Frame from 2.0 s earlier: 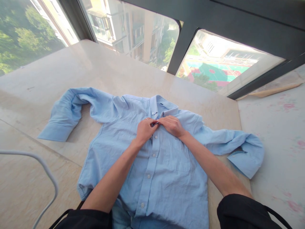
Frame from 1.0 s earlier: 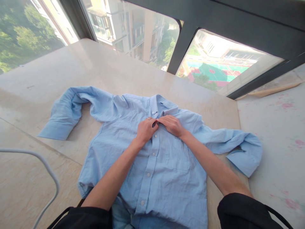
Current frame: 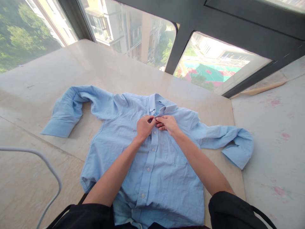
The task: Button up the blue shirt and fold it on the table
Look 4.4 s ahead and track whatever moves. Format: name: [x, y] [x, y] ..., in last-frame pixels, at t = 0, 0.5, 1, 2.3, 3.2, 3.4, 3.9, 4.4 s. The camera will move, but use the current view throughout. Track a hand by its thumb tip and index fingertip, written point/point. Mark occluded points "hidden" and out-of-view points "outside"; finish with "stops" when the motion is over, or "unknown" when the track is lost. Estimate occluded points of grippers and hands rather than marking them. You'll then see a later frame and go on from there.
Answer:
light blue button-up shirt: [151, 153] [151, 153] [151, 153] [151, 154] [153, 147] [154, 145] [153, 147] [153, 149]
left hand: [154, 119]/[155, 118] [154, 117]/[154, 120] [153, 116]/[154, 119] [151, 108]/[154, 105] [151, 107]/[148, 102] [152, 104]/[146, 100] [161, 94]/[153, 98] [155, 83]/[154, 89]
right hand: [156, 119]/[155, 120] [156, 119]/[156, 121] [156, 119]/[156, 121] [164, 109]/[163, 101] [168, 111]/[174, 112] [170, 108]/[177, 110] [172, 103]/[175, 105] [177, 94]/[176, 97]

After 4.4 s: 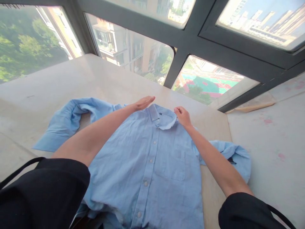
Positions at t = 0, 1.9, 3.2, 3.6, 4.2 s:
light blue button-up shirt: [150, 164] [130, 150] [130, 154] [133, 151] [136, 152]
left hand: [154, 98]/[153, 102] [68, 68]/[68, 67] [94, 190]/[76, 179] unknown
right hand: [175, 108]/[174, 110] [220, 129]/[216, 126] [153, 151]/[154, 139] [154, 150]/[155, 137] [157, 149]/[157, 137]

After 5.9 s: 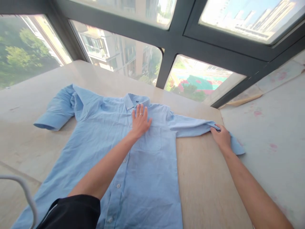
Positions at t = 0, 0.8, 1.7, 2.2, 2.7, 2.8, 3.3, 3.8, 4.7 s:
light blue button-up shirt: [126, 156] [124, 162] [124, 165] [124, 167] [124, 165] stops
left hand: [150, 119]/[145, 108] [141, 108]/[146, 116] [130, 129]/[130, 129] [130, 135]/[133, 127] [112, 140]/[116, 136] [111, 145]/[113, 140] [149, 127]/[146, 116] [149, 122]/[145, 111] [151, 111]/[149, 102]
right hand: [211, 128]/[213, 125] [160, 142]/[157, 143] [172, 136]/[173, 126] [176, 133]/[177, 124] [180, 132]/[177, 125] [180, 134]/[177, 123] [166, 125]/[163, 113] [158, 122]/[161, 115] [152, 127]/[153, 118]

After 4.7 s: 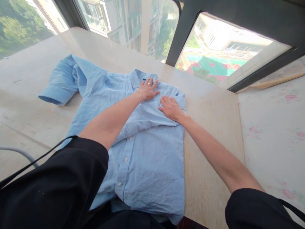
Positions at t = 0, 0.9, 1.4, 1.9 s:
left hand: [159, 91]/[157, 80] [129, 114]/[124, 110] [119, 116]/[112, 120] [110, 122]/[97, 114]
right hand: [159, 108]/[160, 99] [182, 109]/[186, 101] [168, 118]/[170, 109] [169, 121]/[170, 111]

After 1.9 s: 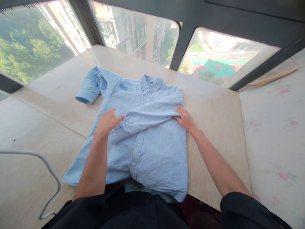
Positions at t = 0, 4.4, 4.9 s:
right hand: [173, 116]/[175, 108] [130, 117]/[128, 111] [173, 98]/[155, 99]

